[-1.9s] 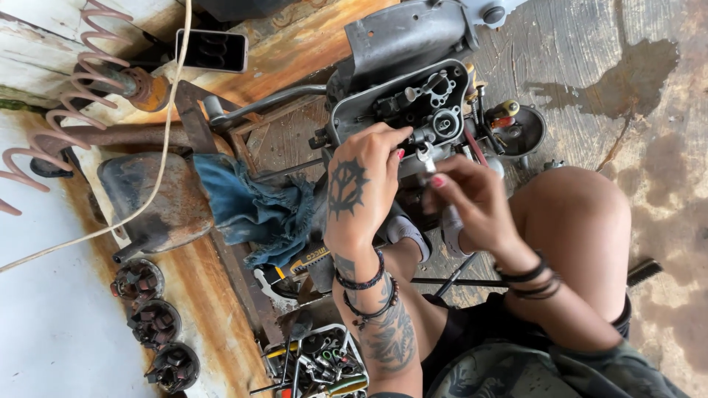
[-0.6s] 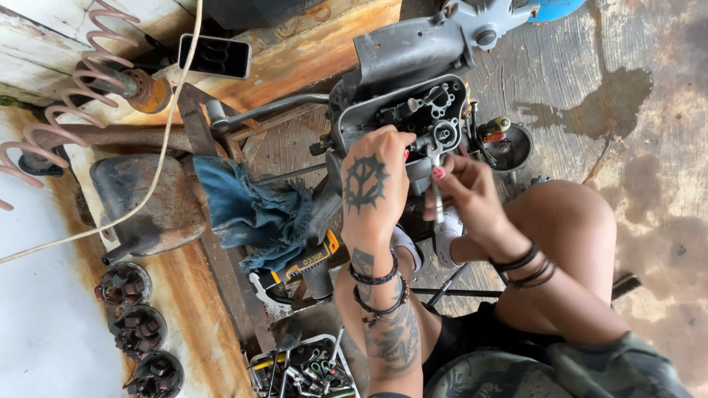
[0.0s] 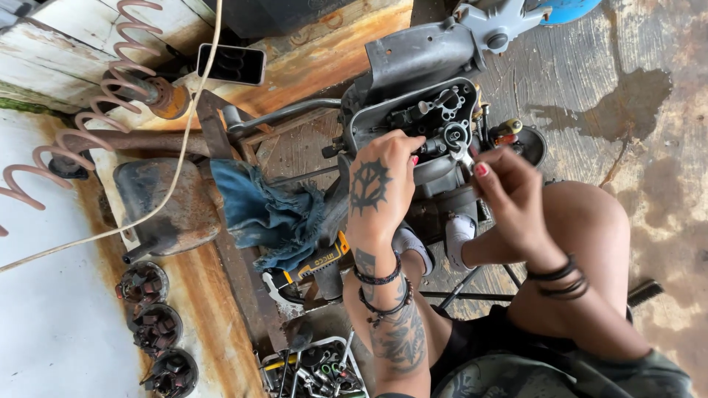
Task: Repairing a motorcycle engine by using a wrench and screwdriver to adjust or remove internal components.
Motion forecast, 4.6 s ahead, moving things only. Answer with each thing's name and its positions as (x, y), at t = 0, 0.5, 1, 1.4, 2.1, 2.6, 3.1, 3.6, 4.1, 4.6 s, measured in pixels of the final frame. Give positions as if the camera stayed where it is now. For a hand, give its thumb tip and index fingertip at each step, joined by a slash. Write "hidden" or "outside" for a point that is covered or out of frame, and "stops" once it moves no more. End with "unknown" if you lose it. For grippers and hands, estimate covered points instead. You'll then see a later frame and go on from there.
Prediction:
silver combination wrench: (478, 174) (472, 145) (471, 151) (462, 163) (467, 150) (518, 104) (479, 169) (459, 179) (461, 175) (465, 165)
left hand: (412, 152)/(420, 136) (406, 157)/(418, 141) (410, 153)/(417, 141) (416, 152)/(421, 138) (415, 155)/(419, 138) (412, 158)/(421, 139) (421, 154)/(422, 136) (420, 154)/(423, 139) (434, 145)/(424, 138) (441, 140)/(429, 135)
right hand: (479, 164)/(469, 172) (473, 144)/(490, 154) (475, 154)/(482, 163) (463, 164)/(473, 176) (474, 147)/(478, 151) (521, 107)/(520, 119) (499, 167)/(500, 170) (471, 193)/(473, 187) (472, 186)/(466, 182) (482, 177)/(475, 161)

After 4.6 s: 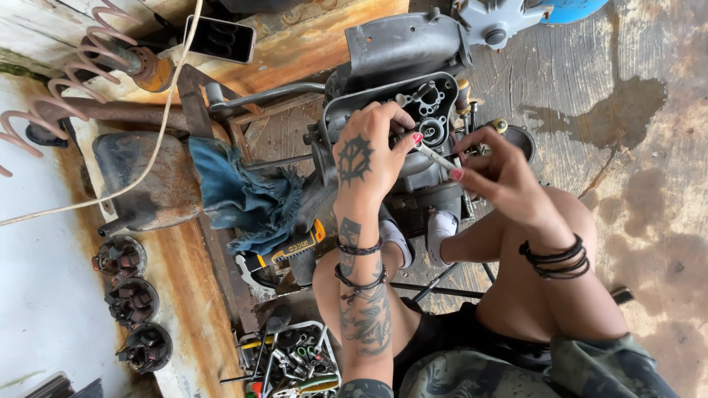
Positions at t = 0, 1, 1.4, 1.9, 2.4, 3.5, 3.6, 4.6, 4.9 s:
silver combination wrench: (441, 160) (439, 118) (433, 96) (420, 100) (468, 118) (426, 182) (403, 193) (400, 155) (410, 131)
left hand: (417, 133)/(406, 127) (419, 142)/(406, 120) (419, 145)/(406, 117) (416, 145)/(408, 128) (408, 138)/(408, 132) (421, 133)/(410, 125) (419, 138)/(405, 125) (373, 174)/(380, 160) (387, 106)/(389, 86)
right hand: (456, 174)/(451, 157) (450, 98)/(458, 60) (455, 50)/(438, 29) (418, 54)/(415, 38) (509, 84)/(506, 81) (435, 194)/(430, 161) (404, 201)/(399, 175) (440, 130)/(434, 124) (431, 152)/(428, 143)

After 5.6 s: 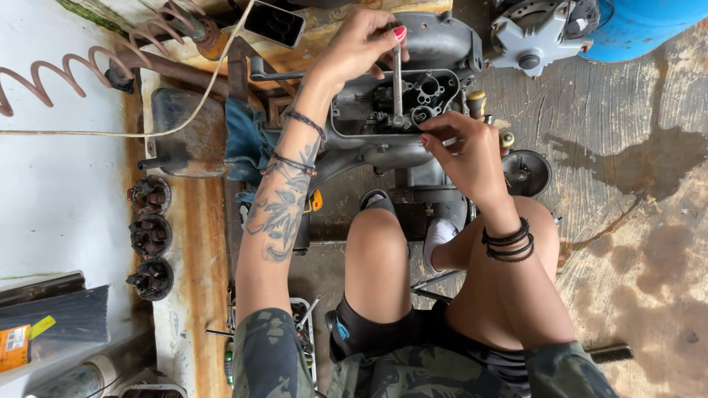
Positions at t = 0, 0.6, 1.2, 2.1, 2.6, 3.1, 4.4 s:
silver combination wrench: (397, 80) (408, 85) (409, 85) (415, 82) (389, 96) (372, 115) hidden
left hand: (403, 34)/(404, 45) (421, 38)/(411, 50) (419, 44)/(409, 56) (432, 49)/(426, 38) (378, 55)/(370, 54) (345, 93)/(331, 98) (481, 159)/(470, 159)
right hand: (425, 136)/(421, 128) (417, 134)/(423, 130) (408, 129)/(408, 120) (409, 129)/(412, 123) (409, 131)/(407, 123) (411, 128)/(406, 125) (423, 148)/(400, 129)

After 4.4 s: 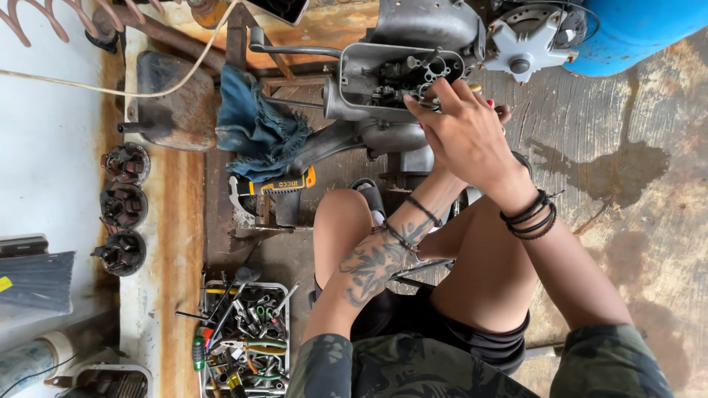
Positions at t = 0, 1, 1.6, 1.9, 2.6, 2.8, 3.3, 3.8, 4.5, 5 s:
silver combination wrench: hidden (498, 74) (491, 72) (470, 68) (473, 58) (463, 58) (461, 59) stops
left hand: (477, 141)/(465, 142) (507, 119)/(507, 113) (409, 102)/(413, 97) (411, 104)/(404, 104) (415, 104)/(415, 99) (415, 103)/(415, 99) (413, 101)/(410, 100) (422, 103)/(412, 92) (407, 102)/(406, 94) (419, 99)/(410, 99)
right hand: (426, 122)/(406, 100) (493, 77)/(492, 75) (491, 71)/(485, 73) (467, 74)/(460, 75) (470, 62)/(465, 64) (462, 62)/(456, 61) (458, 64)/(452, 64) stops

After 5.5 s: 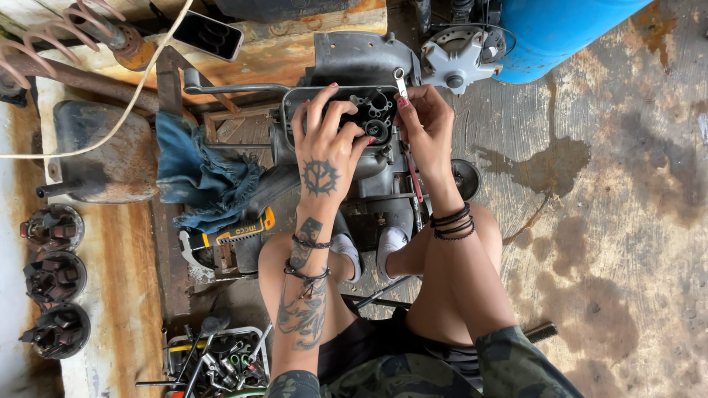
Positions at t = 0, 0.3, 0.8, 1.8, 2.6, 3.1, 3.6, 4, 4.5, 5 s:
left hand: (370, 134)/(357, 137) (367, 141)/(369, 125) (364, 138)/(375, 118) (366, 139)/(367, 141) (364, 137)/(369, 137) (364, 136)/(359, 151) (361, 139)/(356, 131) stops

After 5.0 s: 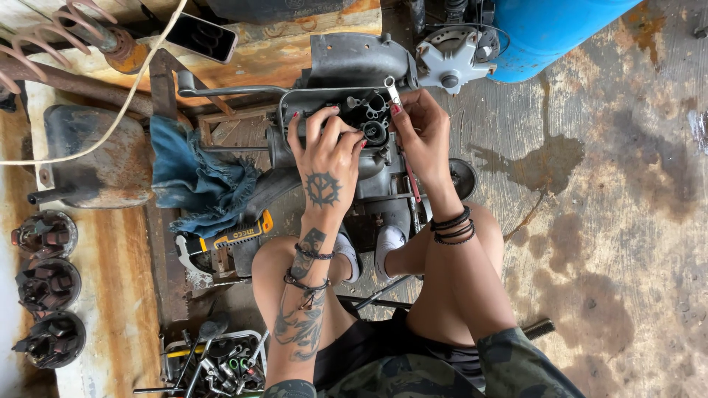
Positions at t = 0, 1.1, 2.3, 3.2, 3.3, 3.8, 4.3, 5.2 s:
silver combination wrench: (396, 102) (350, 156) (461, 289) (498, 252) (503, 248) (525, 226) (380, 157) (382, 160)
left hand: (361, 138)/(359, 136) (353, 137)/(351, 139) (370, 158)/(359, 138) (371, 159)/(358, 136) (371, 158)/(358, 135) (340, 142)/(357, 140) (339, 139)/(342, 126) (359, 138)/(349, 130)
right hand: (396, 107)/(393, 107) (356, 158)/(348, 152) (443, 291)/(443, 290) (433, 313)/(421, 308) (428, 301)/(422, 289) (512, 230)/(528, 223) (383, 165)/(378, 142) (397, 175)/(397, 154)

